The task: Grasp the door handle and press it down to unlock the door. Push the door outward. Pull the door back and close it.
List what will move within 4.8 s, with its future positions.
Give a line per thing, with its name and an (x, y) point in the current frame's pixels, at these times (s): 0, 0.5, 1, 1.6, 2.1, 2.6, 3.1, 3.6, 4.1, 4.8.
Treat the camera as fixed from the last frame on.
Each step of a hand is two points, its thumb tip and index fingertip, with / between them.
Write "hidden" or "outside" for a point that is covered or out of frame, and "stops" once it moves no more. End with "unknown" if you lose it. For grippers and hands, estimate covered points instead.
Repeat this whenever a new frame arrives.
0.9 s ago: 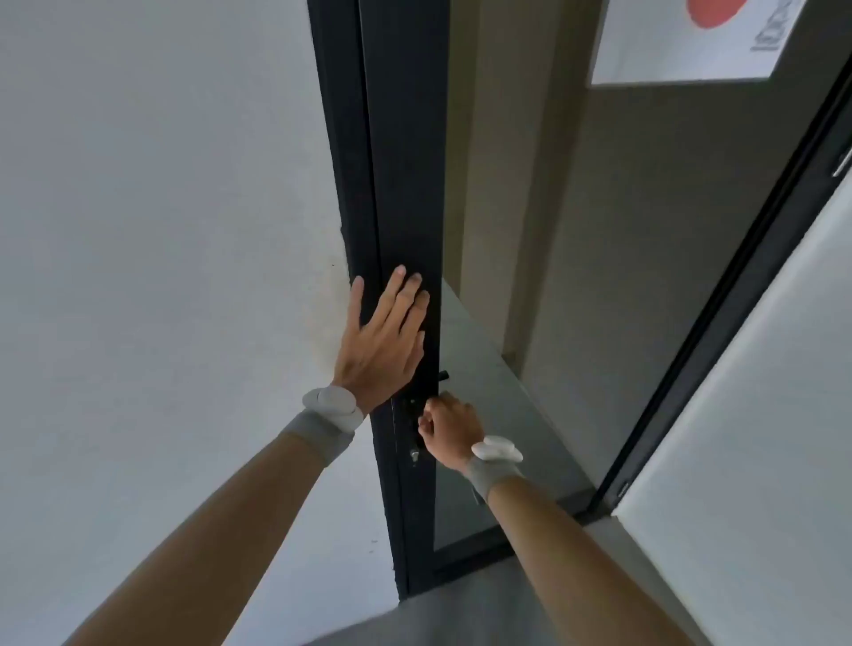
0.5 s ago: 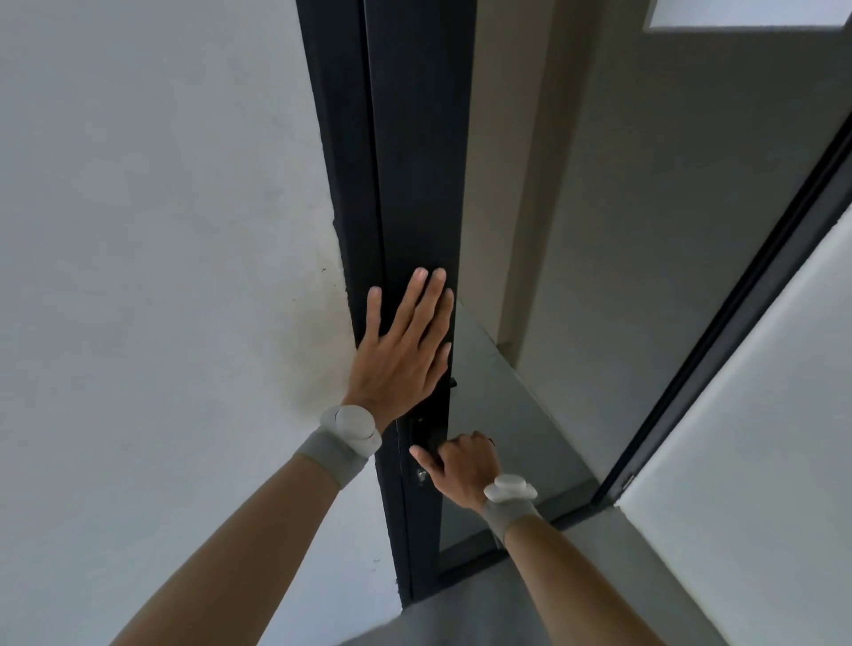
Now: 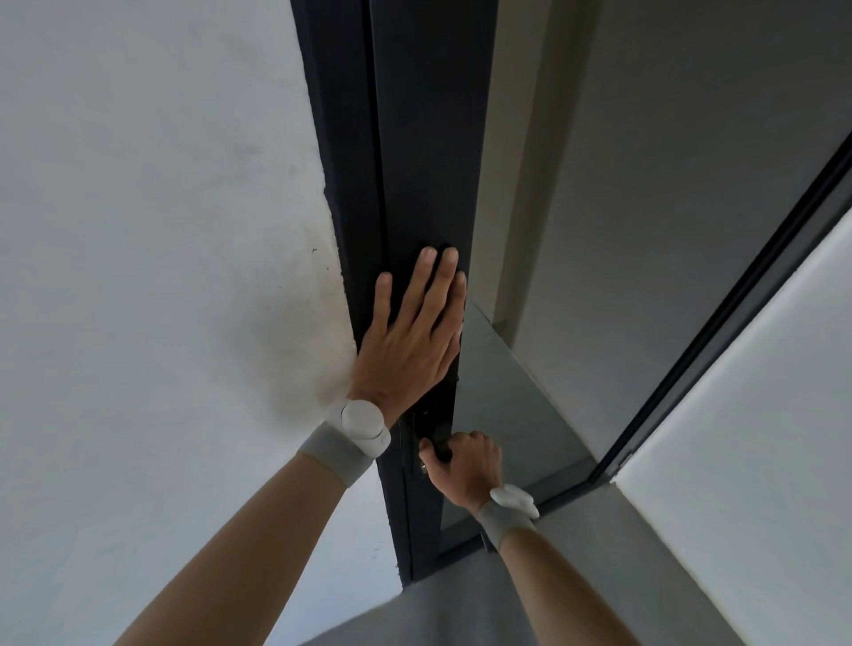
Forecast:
black-framed glass door: (579, 260) (583, 271) (607, 290) (645, 314) (705, 362) (815, 459) (827, 482) outside outside outside
left hand: (453, 316)/(450, 264) (458, 320)/(455, 271) (473, 340)/(473, 291) (505, 383)/(521, 333) (552, 452)/(600, 408) (650, 583)/(763, 572) outside outside outside outside
right hand: (423, 441)/(449, 469) (427, 447)/(453, 481) (436, 471)/(466, 499) (461, 513)/(501, 545) (507, 577)/(545, 597) outside outside outside outside unknown

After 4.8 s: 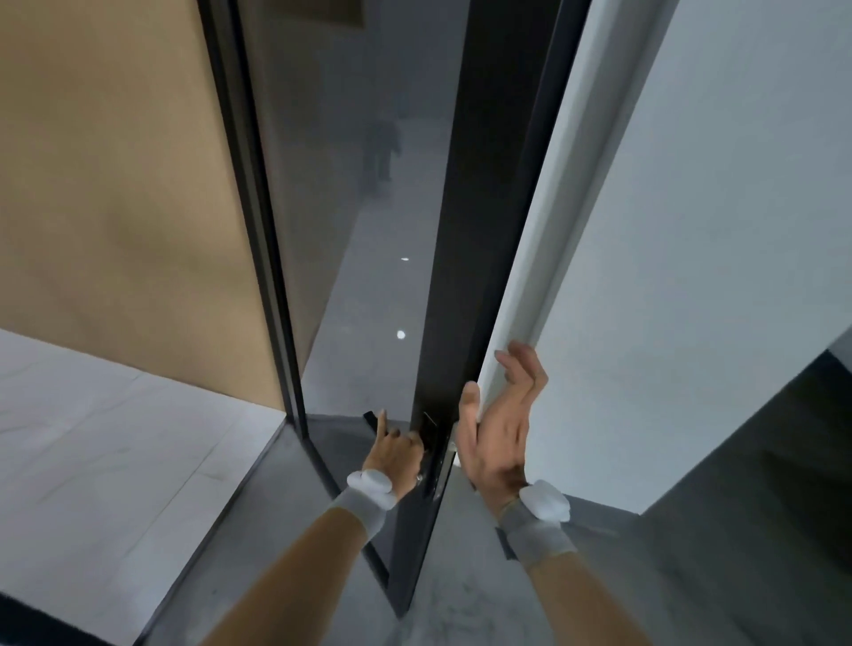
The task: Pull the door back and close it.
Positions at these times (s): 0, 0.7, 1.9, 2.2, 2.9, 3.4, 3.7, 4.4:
black-framed glass door: (386, 273) (425, 264) (446, 230) (441, 223) (447, 218) stops
left hand: (414, 456)/(408, 444) (465, 424)/(457, 413) (516, 375)/(507, 367) (525, 361)/(516, 354) (532, 344)/(526, 333) (533, 337)/(526, 328) stops
right hand: (478, 381)/(499, 354) (471, 316)/(502, 277) (527, 279)/(549, 242) (533, 273)/(557, 233) (540, 260)/(564, 218) (540, 254)/(562, 214) stops

